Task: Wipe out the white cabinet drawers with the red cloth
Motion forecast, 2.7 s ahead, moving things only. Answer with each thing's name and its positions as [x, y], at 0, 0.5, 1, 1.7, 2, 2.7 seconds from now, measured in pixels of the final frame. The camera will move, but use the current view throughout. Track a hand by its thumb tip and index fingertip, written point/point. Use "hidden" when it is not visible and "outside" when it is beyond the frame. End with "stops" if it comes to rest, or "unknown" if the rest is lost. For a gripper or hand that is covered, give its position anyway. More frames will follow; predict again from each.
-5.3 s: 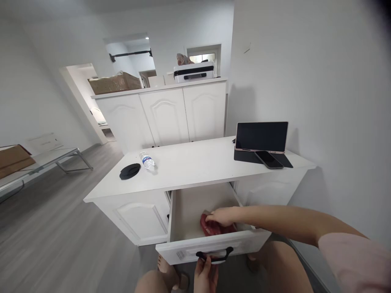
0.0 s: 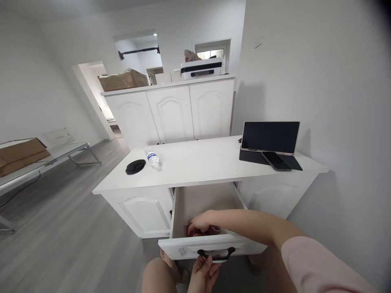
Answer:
red cloth: [197, 231] [193, 233] [183, 238] [252, 242] [253, 243] [197, 258]
white drawer with black handle: [212, 244] [212, 243] [220, 238] [216, 238] stops
left hand: [212, 254]/[209, 258] [213, 254]/[207, 257] [205, 244]/[206, 239] [213, 254]/[206, 257] [213, 254]/[205, 256] [204, 260]/[200, 259]
right hand: [204, 232]/[191, 239] [204, 229]/[186, 232] [184, 253]/[174, 247] [254, 253]/[241, 250] [254, 255]/[247, 247] [200, 256]/[201, 255]

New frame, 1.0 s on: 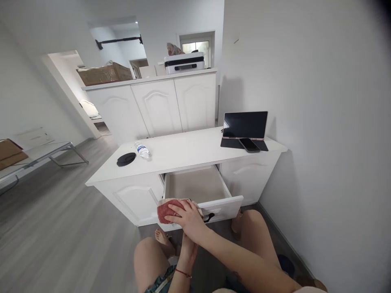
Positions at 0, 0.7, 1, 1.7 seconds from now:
red cloth: [172, 211] [227, 208] [229, 210] [186, 228]
left hand: [191, 214]/[191, 210] [196, 219]/[192, 224] [197, 219]/[191, 223] [190, 225]/[186, 225]
right hand: [173, 221]/[164, 218] [228, 215]/[219, 215] [229, 218]/[224, 212] [188, 226]/[189, 225]

